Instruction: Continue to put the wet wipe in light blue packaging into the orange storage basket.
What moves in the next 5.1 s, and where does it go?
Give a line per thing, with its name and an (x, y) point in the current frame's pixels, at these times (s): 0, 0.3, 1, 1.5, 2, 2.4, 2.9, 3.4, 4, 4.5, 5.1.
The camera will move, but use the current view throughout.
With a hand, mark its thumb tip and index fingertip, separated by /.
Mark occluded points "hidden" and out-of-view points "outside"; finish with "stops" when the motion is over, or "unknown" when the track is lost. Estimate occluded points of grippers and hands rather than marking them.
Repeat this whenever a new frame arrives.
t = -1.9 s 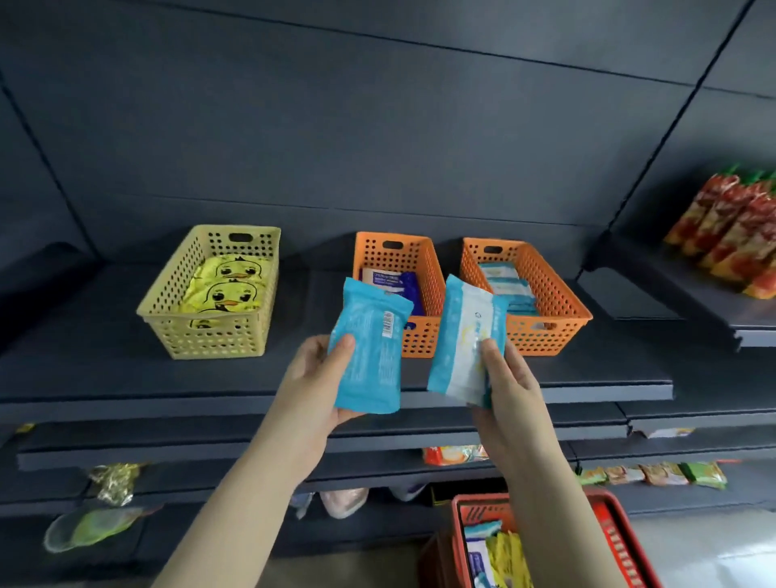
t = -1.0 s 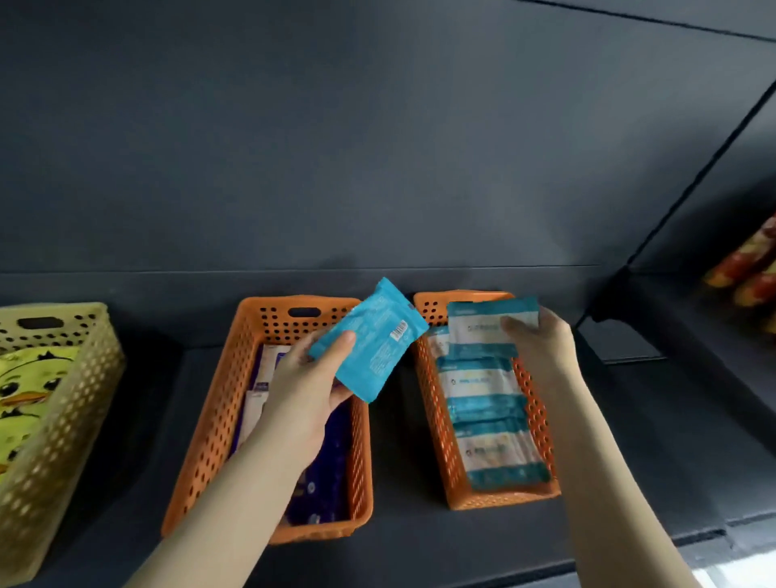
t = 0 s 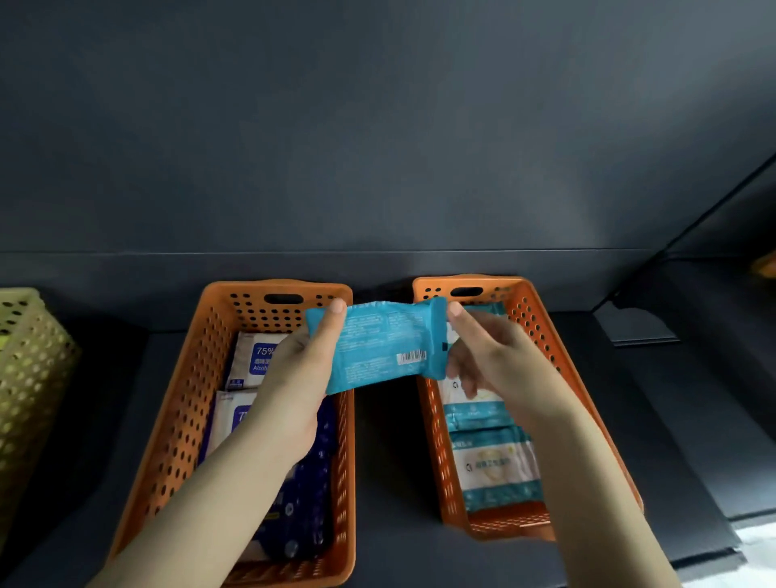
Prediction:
light blue wet wipe pack: (380, 344) (420, 338) (443, 371) (490, 394) (515, 475) (507, 470) (509, 475) (508, 487) stops
left hand: (341, 295)/(350, 310) (392, 328)/(411, 313) (377, 315)/(400, 326) (430, 340)/(449, 339) (442, 386)/(428, 348) (441, 386)/(431, 348) (441, 387)/(434, 349) (434, 401)/(416, 359) unknown
right hand: (449, 306)/(431, 322) (485, 305)/(444, 320) (490, 336)/(467, 356) (505, 357)/(499, 342) (508, 433)/(500, 425) (496, 442)/(504, 425) (497, 446)/(497, 419) (499, 432)/(497, 410) outside outside outside

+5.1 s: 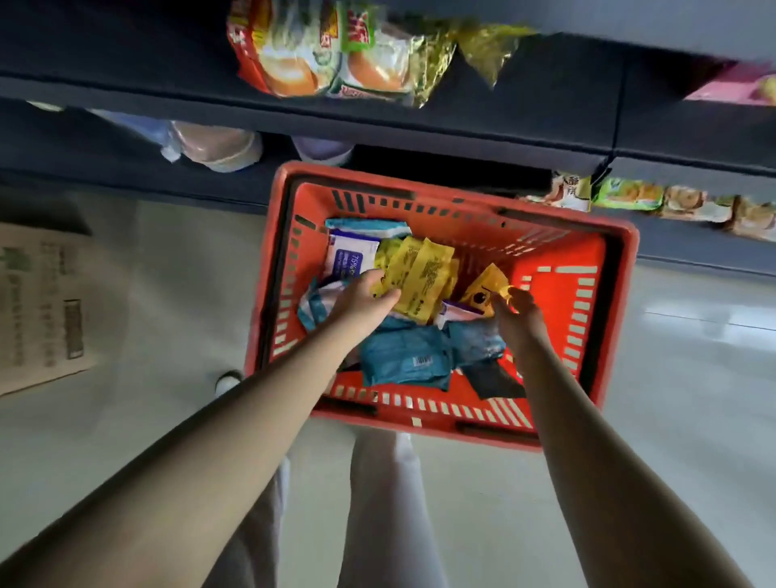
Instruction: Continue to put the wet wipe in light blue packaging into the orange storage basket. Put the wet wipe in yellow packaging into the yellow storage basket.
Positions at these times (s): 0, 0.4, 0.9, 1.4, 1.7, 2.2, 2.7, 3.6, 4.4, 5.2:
yellow duck wet wipe pack: (485, 291) (486, 288) (473, 282) (518, 278) outside hidden hidden hidden hidden hidden
yellow duck wet wipe pack: (420, 278) (421, 277) (421, 277) (400, 270) (24, 359) hidden hidden hidden hidden hidden
left hand: (400, 289)/(384, 272) (420, 280)/(395, 256) (421, 272)/(399, 269) (393, 258)/(385, 251) unknown
right hand: (492, 293)/(509, 289) (483, 285)/(510, 291) (472, 282)/(490, 267) (547, 256)/(533, 250) unknown

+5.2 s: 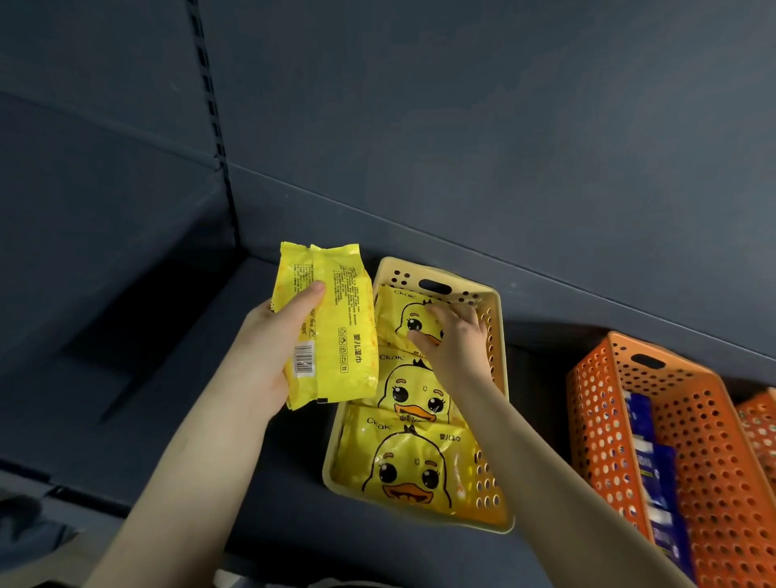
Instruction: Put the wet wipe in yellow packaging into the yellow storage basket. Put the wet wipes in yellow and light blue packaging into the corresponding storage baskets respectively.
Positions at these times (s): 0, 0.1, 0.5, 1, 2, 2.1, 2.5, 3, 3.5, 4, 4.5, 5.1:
yellow duck wet wipe pack: (326, 324) (323, 327) (316, 334) (431, 329) (422, 342) (427, 343) (430, 347) (417, 379) (407, 379) (404, 380) (434, 416) (434, 416)
left hand: (324, 283)/(329, 288) (320, 286)/(324, 291) (294, 276)/(313, 291) (404, 282)/(430, 289) (360, 276)/(377, 303) (363, 279)/(370, 317) (362, 290)/(365, 324) (373, 313)/(368, 303) (372, 315)/(367, 304) (373, 316)/(374, 309) (493, 538)/(476, 460) outside
right hand: (408, 327)/(428, 302) (400, 318)/(423, 301) (401, 307)/(418, 293) (439, 326)/(427, 301) (487, 315)/(455, 347) (493, 313)/(466, 359) (507, 317)/(493, 372) (464, 337)/(467, 325) (412, 377)/(422, 336) (408, 389)/(411, 354) (666, 556)/(652, 512) outside

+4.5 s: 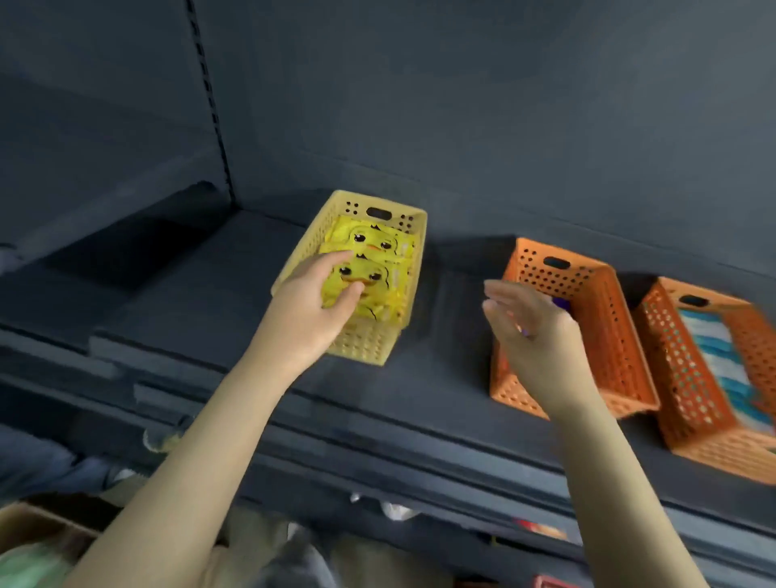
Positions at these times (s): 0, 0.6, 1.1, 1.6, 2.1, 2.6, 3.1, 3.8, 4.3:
left hand: (361, 281)/(356, 246) outside outside outside outside outside outside outside outside
right hand: (487, 304)/(484, 285) outside outside outside outside outside outside outside outside

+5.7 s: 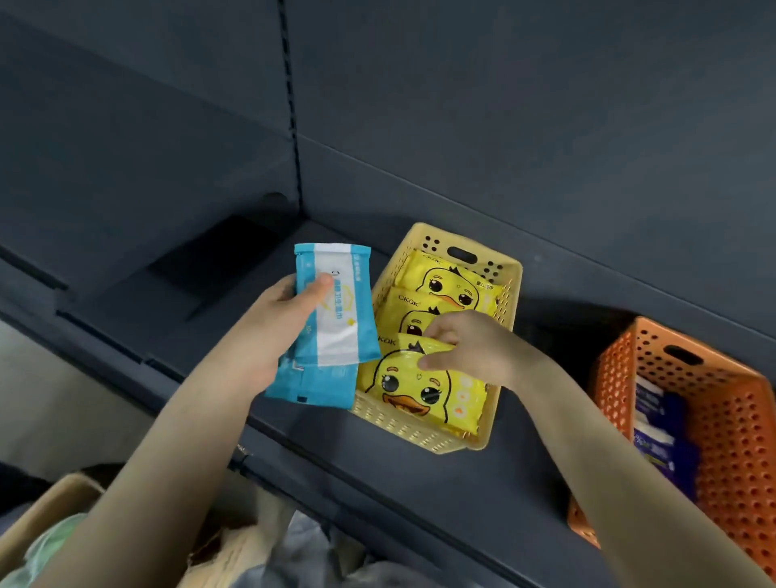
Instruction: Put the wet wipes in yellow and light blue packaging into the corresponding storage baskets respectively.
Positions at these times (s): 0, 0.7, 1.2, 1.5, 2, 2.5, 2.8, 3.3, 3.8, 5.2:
light blue wet wipe pack: (335, 304) (341, 295) (343, 288) (342, 282) (375, 277) (619, 391) outside outside outside outside
light blue wet wipe pack: (313, 370) (312, 357) (310, 348) (311, 338) (334, 331) (547, 396) (721, 460) outside outside outside
left hand: (330, 271)/(337, 282) (344, 265)/(350, 276) (346, 259)/(352, 270) (346, 251)/(353, 267) (376, 251)/(381, 256) (594, 345)/(589, 351) (753, 418)/(754, 421) outside outside/(769, 404) outside
right hand: (419, 365)/(418, 337) (411, 360)/(412, 330) (403, 326)/(418, 297) (402, 330)/(418, 294) (463, 282)/(452, 285) (642, 402)/(631, 391) outside outside outside outside

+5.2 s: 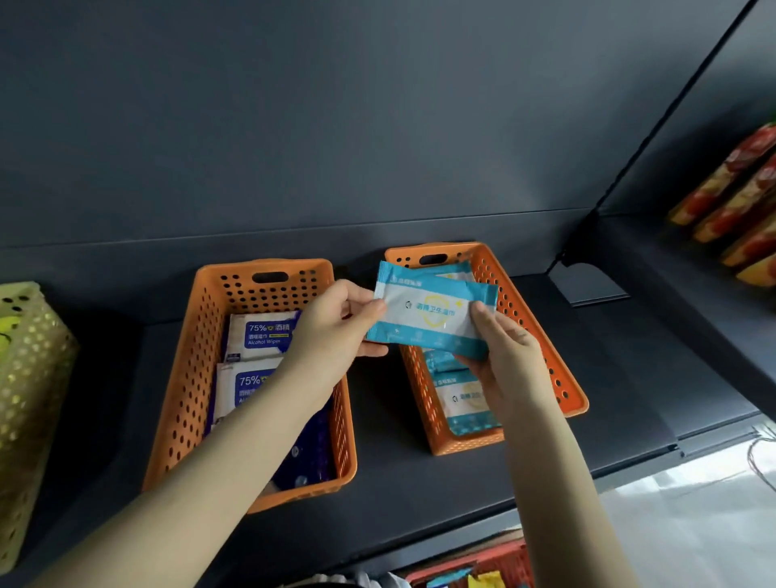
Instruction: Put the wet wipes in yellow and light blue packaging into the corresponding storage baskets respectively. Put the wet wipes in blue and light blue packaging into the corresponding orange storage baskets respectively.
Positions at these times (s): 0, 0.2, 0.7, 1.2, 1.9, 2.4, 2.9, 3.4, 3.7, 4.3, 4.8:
light blue wet wipe pack: (433, 312) (462, 305) (455, 332) (448, 332) (464, 345) stops
left hand: (381, 302)/(379, 305) (364, 305)/(365, 278) (354, 315)/(338, 278) (352, 309)/(327, 279) outside outside outside outside outside outside outside
right hand: (470, 306)/(457, 312) (502, 288)/(495, 313) (468, 315)/(486, 295) (437, 330)/(448, 306) outside outside outside outside outside outside outside

